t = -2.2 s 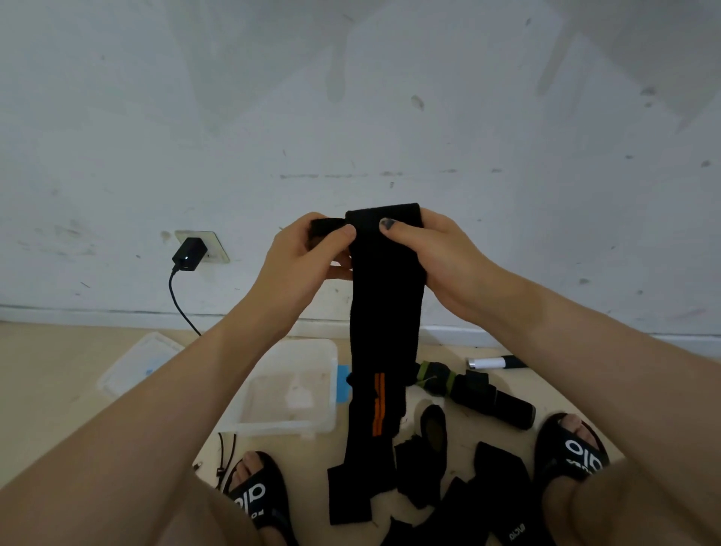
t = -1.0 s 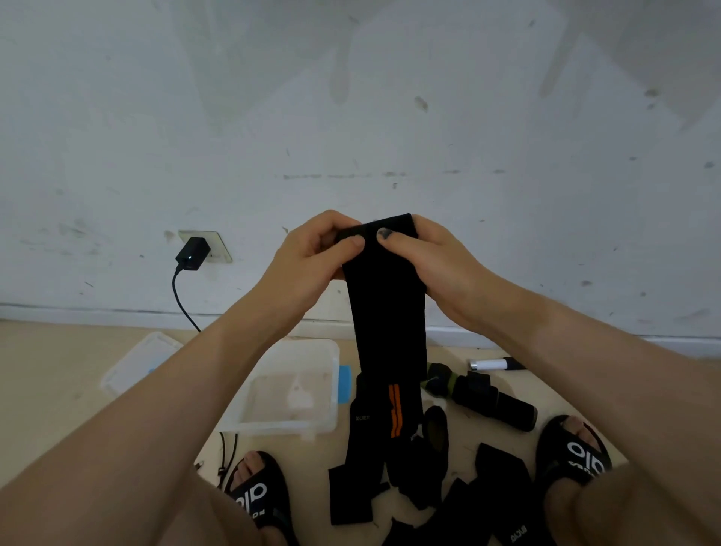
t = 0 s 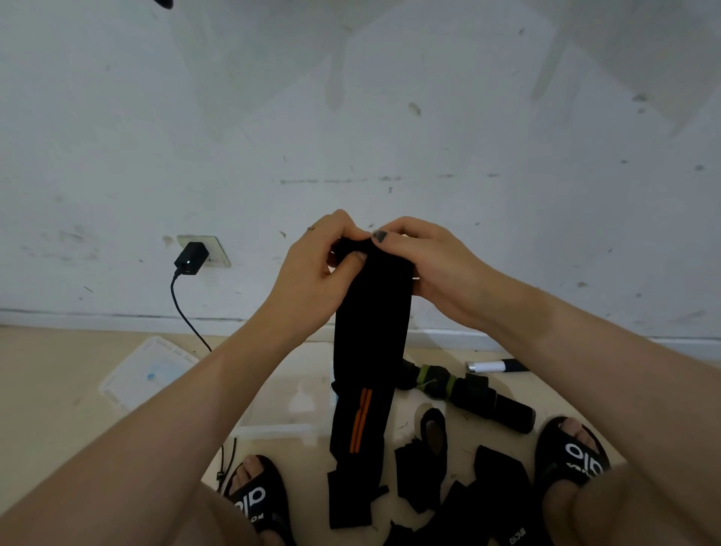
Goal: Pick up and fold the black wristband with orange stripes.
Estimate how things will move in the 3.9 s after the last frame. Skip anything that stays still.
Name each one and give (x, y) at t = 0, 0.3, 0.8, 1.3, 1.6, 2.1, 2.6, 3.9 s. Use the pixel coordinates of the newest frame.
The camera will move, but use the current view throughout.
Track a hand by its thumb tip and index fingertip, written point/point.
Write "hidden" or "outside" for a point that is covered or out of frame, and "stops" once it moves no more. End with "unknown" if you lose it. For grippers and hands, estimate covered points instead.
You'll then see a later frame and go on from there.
black wristband with orange stripes: (370, 338) (385, 332) (380, 331) (360, 331) (393, 325) (372, 320) (369, 320) (354, 312)
left hand: (358, 252)/(367, 249) (363, 247)/(371, 239) (353, 237)/(370, 234) (352, 246)/(363, 231) (349, 246)/(359, 229) (352, 242)/(367, 227) (352, 253)/(365, 228) (334, 230)/(354, 244)
right hand: (375, 236)/(372, 248) (375, 240)/(373, 239) (376, 240)/(376, 231) (375, 231)/(370, 251) (377, 225)/(373, 238) (374, 234)/(372, 232) (374, 225)/(367, 237) (362, 253)/(362, 237)

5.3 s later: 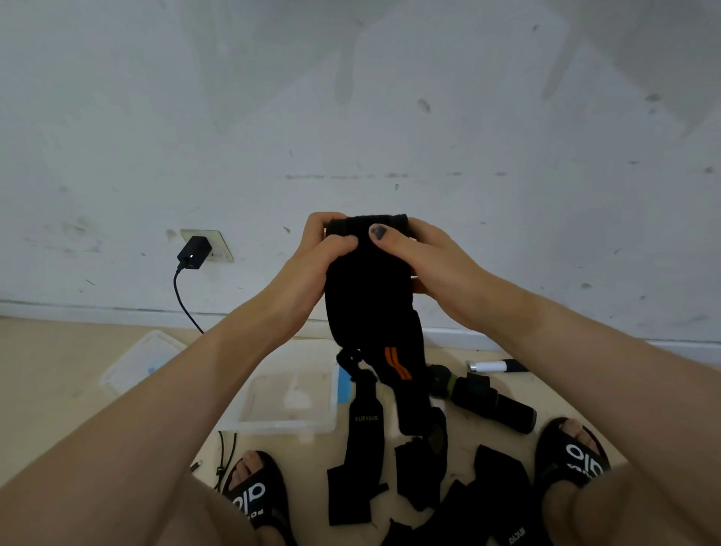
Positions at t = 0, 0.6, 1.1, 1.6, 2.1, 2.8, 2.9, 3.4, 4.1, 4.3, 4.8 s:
black wristband with orange stripes: (375, 306) (363, 304) (378, 311) (368, 312) (379, 306) (379, 302) (375, 304) (377, 300) (381, 300) (379, 292) (371, 281)
left hand: (351, 240)/(356, 225) (355, 234)/(361, 227) (355, 223)/(372, 238) (355, 234)/(362, 235) (357, 214)/(387, 234) (364, 228)/(365, 234) (360, 232)/(361, 234) (347, 222)/(371, 243) (364, 239)/(358, 220) (361, 219)/(365, 231) (355, 232)/(360, 232)
right hand: (373, 228)/(367, 231) (372, 223)/(358, 230) (373, 233)/(377, 232) (372, 217)/(366, 238) (375, 227)/(383, 224) (365, 257)/(375, 232) (363, 250)/(367, 238) (362, 243)/(369, 233) (370, 226)/(365, 239) (373, 232)/(376, 231) (368, 239)/(368, 229)

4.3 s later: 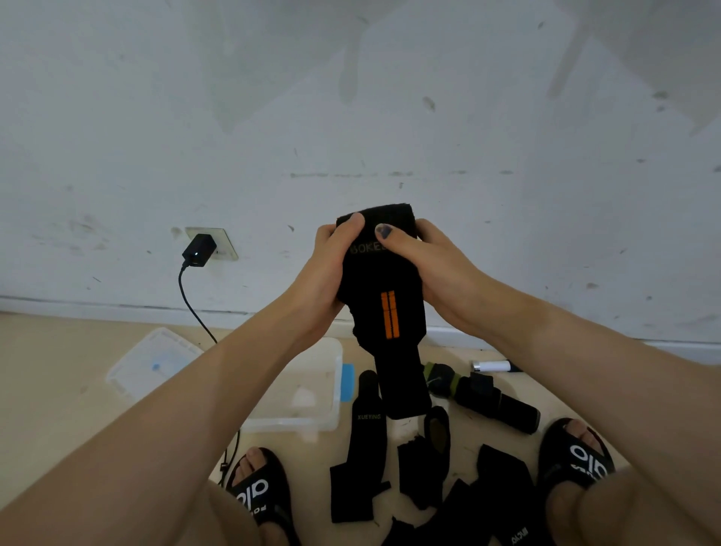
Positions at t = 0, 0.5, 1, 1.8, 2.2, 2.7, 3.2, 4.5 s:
black wristband with orange stripes: (383, 290) (375, 279) (378, 267) (360, 244) (364, 253) (367, 270) (368, 273) (439, 352)
left hand: (365, 217)/(369, 230) (358, 230)/(364, 230) (356, 219)/(390, 235) (336, 215)/(332, 222) (352, 231)/(346, 234) (361, 242)/(363, 244) (366, 245)/(373, 248) (443, 326)/(445, 330)
right hand: (377, 230)/(380, 230) (372, 237)/(372, 227) (375, 230)/(377, 233) (373, 288)/(390, 251) (382, 264)/(379, 258) (388, 254)/(384, 266) (373, 247)/(375, 243) (439, 386)/(434, 333)

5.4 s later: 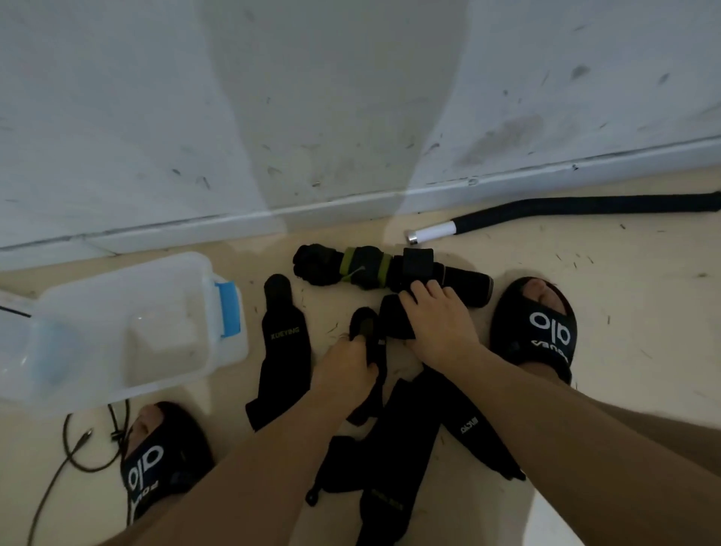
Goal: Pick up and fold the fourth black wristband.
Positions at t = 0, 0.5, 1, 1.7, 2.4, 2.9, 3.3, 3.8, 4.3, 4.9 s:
black wristband with orange stripes: (399, 315) (401, 323) (404, 331) stops
black wristband with yellow lettering: (284, 358) (284, 358) (284, 358) (282, 361) (259, 388) (139, 338) (46, 277) (8, 270) outside outside
black wristband with white logo: (367, 362) (332, 386) (312, 458) (338, 423) stops
black wristband with yellow lettering: (394, 456) (394, 456) (395, 457) (389, 491) (421, 458) (308, 352) (147, 302) (82, 205) outside hidden
left hand: (373, 360)/(362, 358) (318, 359)/(315, 380) (322, 426)/(297, 432) (298, 422)/(267, 374) (230, 359)/(248, 351) (34, 272)/(34, 169) outside outside unknown
right hand: (412, 328)/(403, 292) (426, 359)/(417, 323) (406, 394)/(402, 370) (394, 449)/(387, 427) (395, 516)/(382, 471) (245, 293)/(222, 293) (57, 151)/outside outside unknown

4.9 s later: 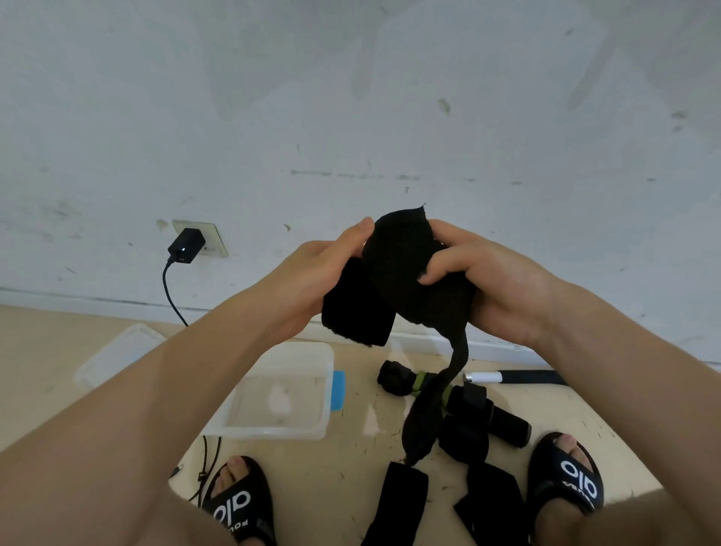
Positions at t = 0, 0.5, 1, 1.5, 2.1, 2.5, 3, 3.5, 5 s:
black wristband with yellow lettering: (355, 310) (356, 347) (311, 296) (363, 355) (358, 350) (348, 394) (350, 413) (323, 367) (319, 337)
black wristband with yellow lettering: (434, 298) (416, 318) (434, 334) (435, 305) (423, 290) (382, 282) (345, 336) (414, 306) (372, 339)
left hand: (371, 225)/(390, 261) (362, 228)/(367, 245) (342, 225)/(320, 256) (386, 308)/(380, 313) (396, 314)/(397, 319) (363, 257)/(367, 286) (377, 247)/(356, 293) (365, 271)/(338, 311) (362, 246)/(365, 246)
right hand: (424, 285)/(385, 246) (392, 301)/(374, 281) (404, 297)/(388, 290) (458, 221)/(444, 217) (455, 219)/(439, 211) (462, 269)/(467, 279) (353, 317)/(346, 271) (404, 277)/(429, 278) (372, 280)/(395, 304)

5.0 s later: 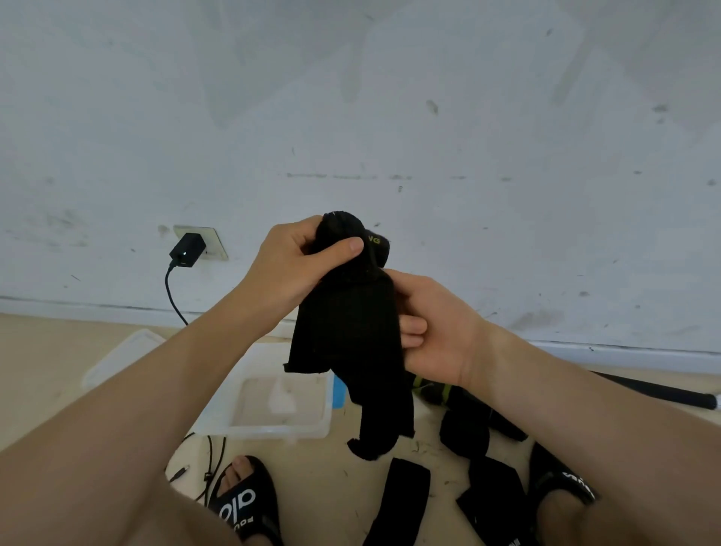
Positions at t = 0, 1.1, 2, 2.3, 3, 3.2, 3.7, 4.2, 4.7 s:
black wristband with yellow lettering: (315, 332) (385, 217) (337, 279) (335, 284) (349, 288) (347, 287) (347, 279) stops
black wristband with yellow lettering: (366, 332) (356, 314) (385, 291) (395, 291) (387, 325) (385, 323) (380, 324) (385, 326) (383, 320)
left hand: (355, 243)/(357, 243) (347, 196)/(364, 206) (331, 229)/(333, 197) (325, 223)/(343, 211) (342, 232)/(363, 211) (342, 232)/(366, 209) (352, 231)/(364, 210) (356, 243)/(365, 210) (357, 241)/(365, 210)
right hand: (364, 275)/(386, 297) (372, 241)/(324, 259) (385, 264)/(382, 266) (395, 258)/(389, 253) (383, 253)/(379, 276) (383, 249)/(372, 269) (381, 253)/(369, 269) (379, 249)/(363, 269) (389, 239)/(408, 280)

